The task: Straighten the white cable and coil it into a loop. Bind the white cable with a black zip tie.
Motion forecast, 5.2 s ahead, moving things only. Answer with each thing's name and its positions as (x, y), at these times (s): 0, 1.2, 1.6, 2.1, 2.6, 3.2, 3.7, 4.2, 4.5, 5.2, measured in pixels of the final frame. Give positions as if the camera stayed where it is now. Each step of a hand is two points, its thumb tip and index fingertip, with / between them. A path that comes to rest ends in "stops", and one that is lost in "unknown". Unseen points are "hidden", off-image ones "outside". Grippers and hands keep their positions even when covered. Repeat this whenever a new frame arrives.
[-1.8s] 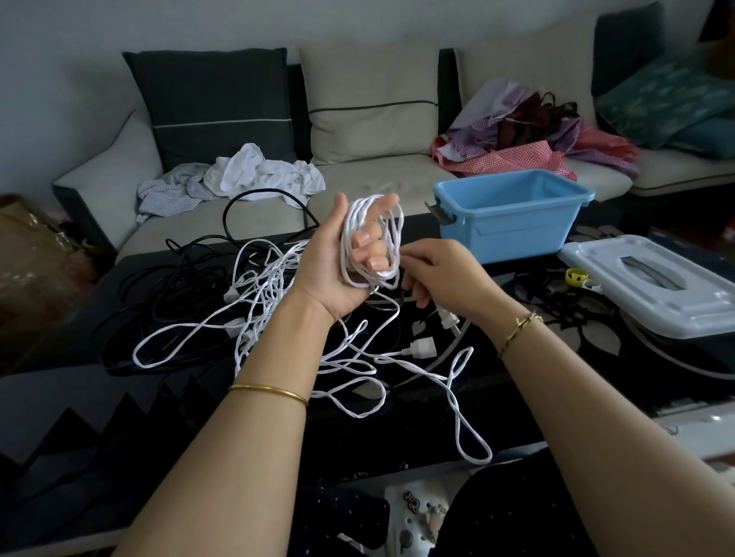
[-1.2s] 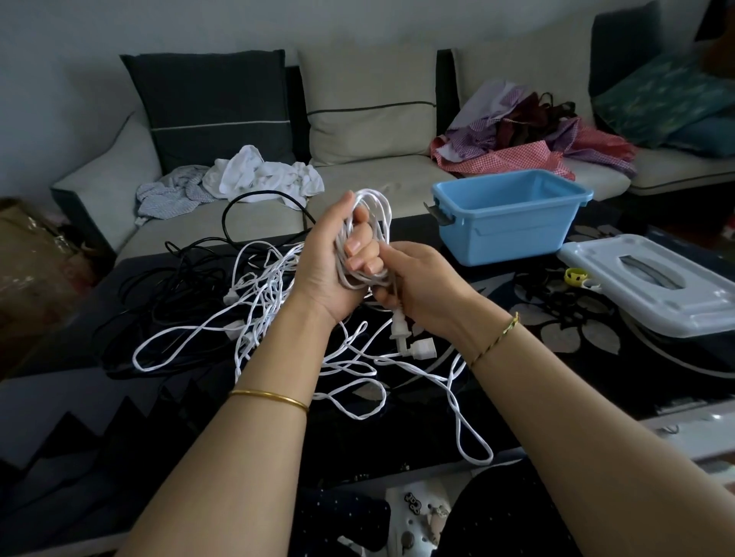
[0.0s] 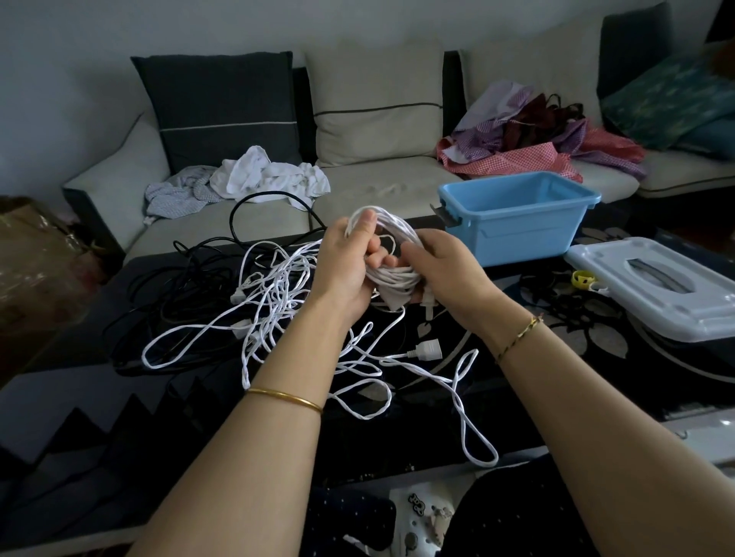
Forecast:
white power cable: (386, 255) (422, 263) (467, 275) (479, 294) (475, 293) (495, 289) (494, 287) (480, 285) (466, 286) (424, 289)
black cable tie: hidden hidden hidden hidden hidden hidden hidden (539, 273) (520, 265) (489, 246)
left hand: (374, 212)/(377, 224) (414, 219)/(422, 235) (465, 224)/(459, 246) (476, 250)/(484, 257) (473, 248)/(480, 256) (486, 248)/(495, 256) (486, 246)/(492, 253) (471, 241)/(481, 250) (459, 242)/(468, 250) (413, 243)/(425, 251)
right hand: (403, 244)/(402, 263) (443, 244)/(441, 260) (479, 250)/(482, 269) (489, 271)/(482, 282) (488, 271)/(486, 283) (596, 318)/(603, 294) (577, 288)/(569, 285) (562, 268)/(562, 270) (531, 275)/(518, 262) (475, 253)/(477, 249)

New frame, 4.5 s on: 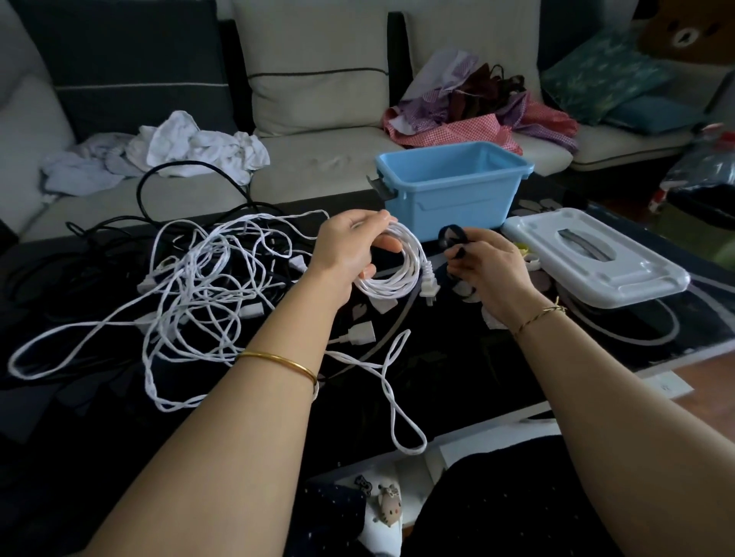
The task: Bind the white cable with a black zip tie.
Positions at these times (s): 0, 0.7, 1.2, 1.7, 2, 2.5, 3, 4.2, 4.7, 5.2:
white power cable: (395, 264) (349, 269) (348, 264) (351, 264) (355, 265) (369, 270) (371, 270) (340, 274) (339, 270) (339, 265)
black cable tie: (452, 239) (419, 220) (414, 288) (434, 279) (473, 251) (487, 238) (472, 240) (367, 225) (346, 233) (353, 224)
left hand: (386, 215)/(396, 225) (335, 218)/(348, 227) (331, 213)/(344, 222) (334, 214)/(348, 224) (342, 214)/(356, 223) (356, 219)/(371, 229) (358, 219)/(372, 230) (327, 214)/(348, 226) (321, 210)/(341, 208) (343, 212)/(344, 203)
right hand: (463, 249)/(450, 236) (405, 228)/(407, 223) (414, 296)/(419, 292) (443, 280)/(440, 292) (480, 247)/(483, 270) (499, 235)/(489, 232) (478, 233)/(472, 235) (342, 231)/(348, 226) (343, 227)/(339, 223) (342, 232)/(338, 223)

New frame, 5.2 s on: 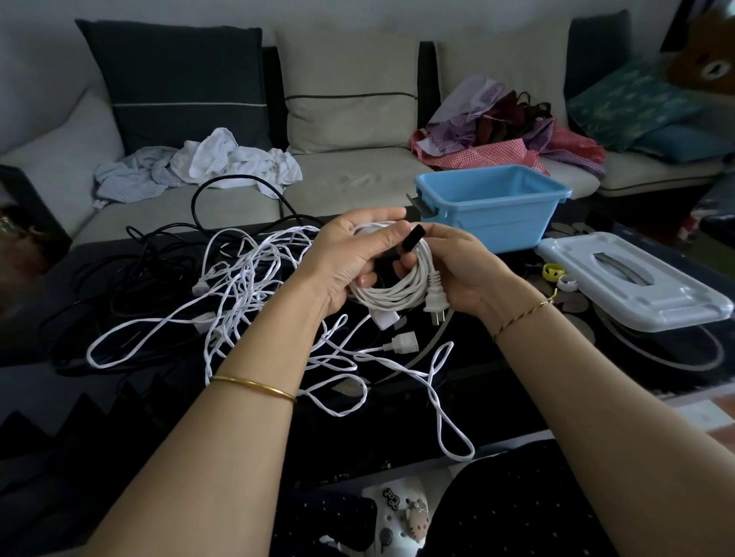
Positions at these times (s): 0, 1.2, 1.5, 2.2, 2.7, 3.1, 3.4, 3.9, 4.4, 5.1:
white power cable: (396, 276) (402, 284) (401, 282) (396, 284) (389, 286) (394, 290) (393, 290) (383, 283) (385, 275) (392, 272)
black cable tie: (412, 238) (420, 245) (417, 243) (419, 241) (409, 246) (415, 239) (408, 238) (389, 235) (385, 235) (398, 232)
left hand: (406, 227)/(405, 218) (397, 224)/(405, 236) (397, 221)/(411, 231) (416, 236)/(413, 235) (403, 245)/(404, 243) (405, 244)/(401, 243) (404, 237)/(399, 241) (381, 231)/(385, 234) (382, 224)/(382, 224) (400, 247)/(396, 224)
right hand: (399, 245)/(398, 236) (412, 234)/(399, 235) (413, 226)/(402, 231) (405, 230)/(398, 234) (408, 244)/(403, 246) (413, 235)/(417, 239) (410, 229)/(410, 233) (390, 233)/(389, 232) (393, 220)/(403, 238) (398, 233)/(402, 223)

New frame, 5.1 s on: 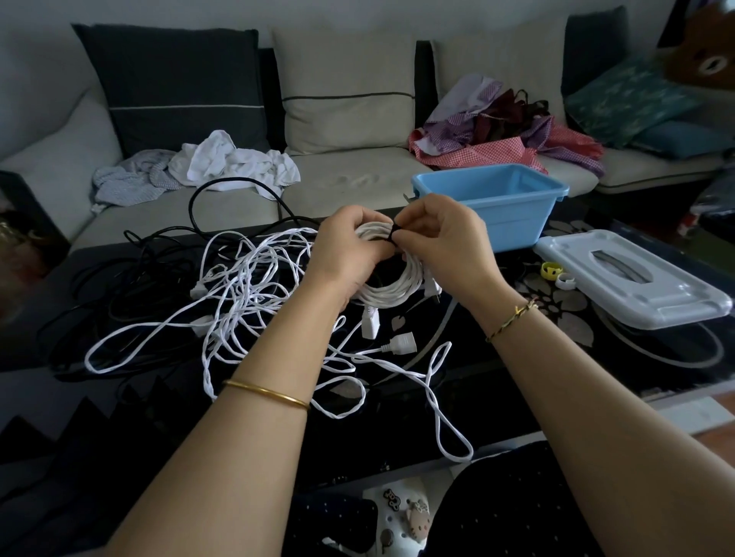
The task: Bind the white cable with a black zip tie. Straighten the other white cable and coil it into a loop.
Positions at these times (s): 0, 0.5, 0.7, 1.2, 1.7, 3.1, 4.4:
white power cable: (388, 273) (388, 272) (394, 267) (428, 264) (461, 254) (444, 287) (444, 287)
black cable tie: (393, 233) (395, 232) (402, 222) (421, 232) (431, 245) (435, 271) (435, 271)
white power cable: (257, 293) (257, 293) (257, 293) (257, 293) (257, 293) (286, 305) (260, 313)
left hand: (396, 248)/(392, 225) (396, 242)/(394, 224) (400, 236)/(390, 211) (413, 233)/(412, 223) (427, 253)/(428, 253) (333, 360)/(347, 342) (191, 279)/(189, 288)
right hand: (394, 235)/(398, 224) (394, 237)/(403, 225) (398, 227)/(406, 203) (424, 232)/(419, 226) (483, 253)/(468, 268) (387, 359)/(380, 345) (279, 329)/(266, 305)

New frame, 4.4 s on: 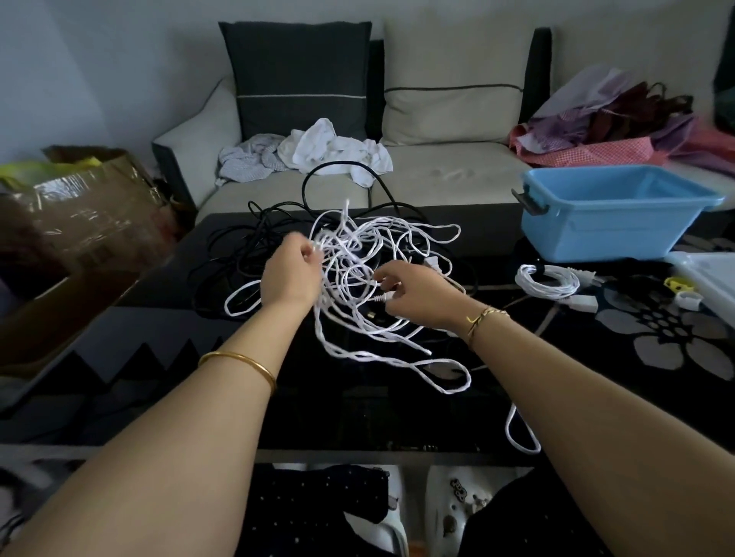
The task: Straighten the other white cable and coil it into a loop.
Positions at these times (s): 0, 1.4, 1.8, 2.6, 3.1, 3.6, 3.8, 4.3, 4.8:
white power cable: (358, 287) (506, 209) (507, 205) (413, 260) (400, 275) (412, 258) (415, 261) (422, 279) (442, 289)
left hand: (316, 245)/(313, 253) (435, 264)/(442, 252) (463, 234)/(468, 234) (356, 152)/(347, 181) (359, 174)/(380, 190) (275, 82)/(304, 81) (250, 64)/(279, 62) (385, 132)/(407, 148) (407, 206)/(420, 221)
right hand: (384, 302)/(373, 278) (612, 56)/(612, 13) (600, 68)/(595, 27) (462, 222)/(463, 231) (384, 248)/(392, 210) (516, 192)/(510, 199) (517, 253)/(513, 263) (422, 181)/(416, 150) (473, 167)/(457, 168)

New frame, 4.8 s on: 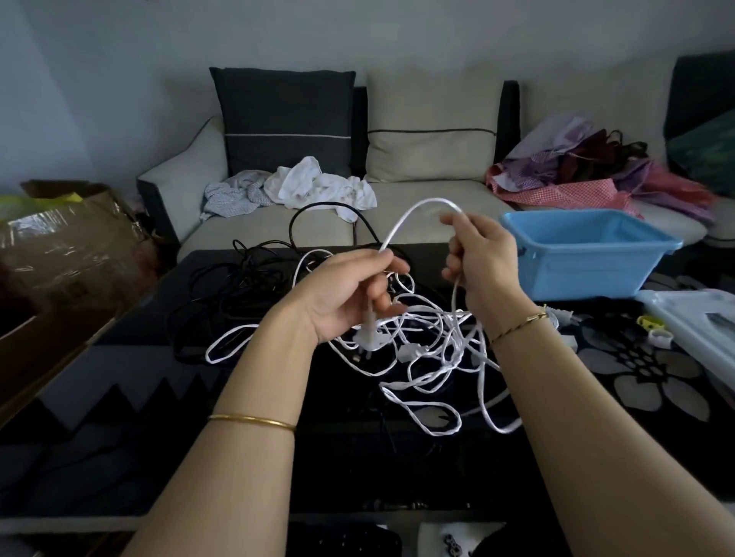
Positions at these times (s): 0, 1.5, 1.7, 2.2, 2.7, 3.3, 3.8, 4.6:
white power cable: (427, 333) (420, 344) (416, 337) (417, 347) (425, 350) (430, 351) stops
left hand: (391, 257)/(404, 272) (376, 205)/(420, 209) (319, 191)/(355, 182) (366, 201)/(397, 195) (367, 220)/(383, 211) (385, 237)/(385, 197) (430, 252)/(441, 257) (366, 250)/(342, 203)
right hand: (453, 218)/(438, 219) (440, 282)/(422, 279) (443, 307)/(431, 307) (419, 293)/(413, 308) (426, 297)/(413, 301) (419, 302)/(408, 299) (425, 278)/(431, 268) (416, 304)/(413, 301)

